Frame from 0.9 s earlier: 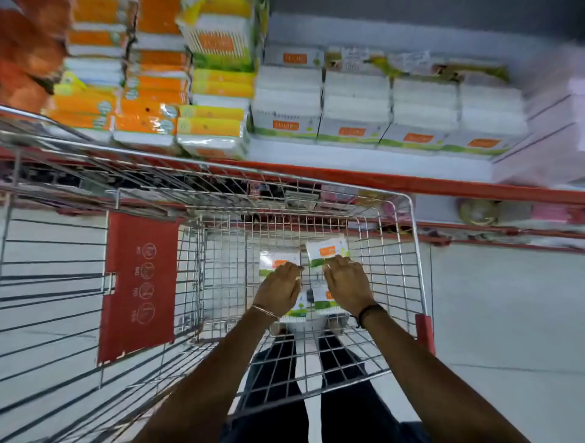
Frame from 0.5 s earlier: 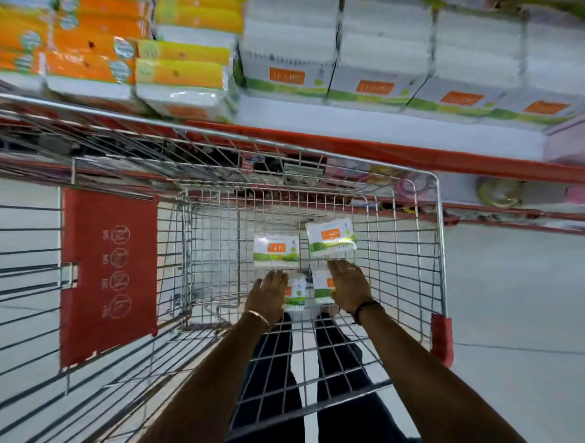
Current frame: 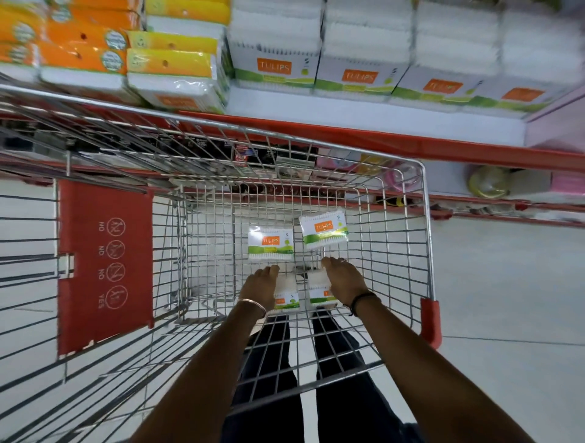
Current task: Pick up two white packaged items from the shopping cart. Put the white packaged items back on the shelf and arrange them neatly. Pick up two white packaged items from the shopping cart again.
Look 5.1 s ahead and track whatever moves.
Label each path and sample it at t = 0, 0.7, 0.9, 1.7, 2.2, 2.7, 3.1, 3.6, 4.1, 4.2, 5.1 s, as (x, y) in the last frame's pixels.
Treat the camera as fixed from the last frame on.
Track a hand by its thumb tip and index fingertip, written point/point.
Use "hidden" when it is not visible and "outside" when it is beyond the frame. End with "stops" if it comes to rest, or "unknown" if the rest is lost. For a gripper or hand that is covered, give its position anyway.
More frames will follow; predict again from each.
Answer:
white Tulips cotton swab pack: (281, 292) (282, 235) (280, 192) (282, 91) (279, 85) (270, 85) stops
white Tulips cotton swab pack: (325, 288) (353, 238) (362, 196) (352, 96) (353, 91) (361, 97) stops
white Tulips cotton swab pack: (271, 242) (271, 242) (271, 242) (271, 242) (271, 242) (271, 242) (271, 242) (277, 249) (285, 238) (289, 232) (508, 117)
white Tulips cotton swab pack: (324, 228) (324, 228) (324, 228) (324, 228) (324, 228) (324, 228) (324, 228) (319, 243) (331, 238) (339, 234) (566, 114)
left hand: (269, 297)/(275, 272) (264, 245)/(277, 214) (255, 201)/(269, 155) (254, 102)/(277, 49) (268, 113)/(279, 80) (273, 204)/(279, 198) (275, 251)/(270, 212) (265, 254)/(267, 229) (266, 246)/(278, 218) (268, 239)/(281, 210) (466, 136)/(519, 62)
right hand: (334, 284)/(325, 259) (361, 244)/(355, 208) (378, 202)/(369, 158) (379, 107)/(362, 60) (364, 109)/(358, 69) (324, 216)/(326, 195) (318, 238)/(322, 206) (322, 244)/(320, 216) (338, 247)/(330, 216) (346, 242)/(340, 208) outside

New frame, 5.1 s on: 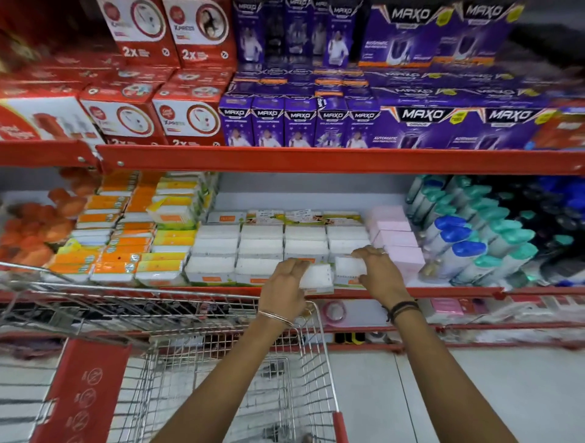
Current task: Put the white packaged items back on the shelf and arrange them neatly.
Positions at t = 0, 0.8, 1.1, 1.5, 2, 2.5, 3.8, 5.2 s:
left hand: (296, 288)/(307, 256) (296, 280)/(311, 254) (299, 277)/(289, 274) (306, 262)/(298, 278) (307, 262)/(296, 276) (233, 273)/(227, 287) (217, 259)/(216, 273) (278, 248)/(275, 227)
right hand: (365, 278)/(354, 254) (361, 274)/(346, 253) (356, 270)/(361, 272) (352, 266)/(351, 271) (353, 262)/(352, 269) (291, 270)/(291, 273) (268, 254)/(272, 264) (304, 238)/(314, 226)

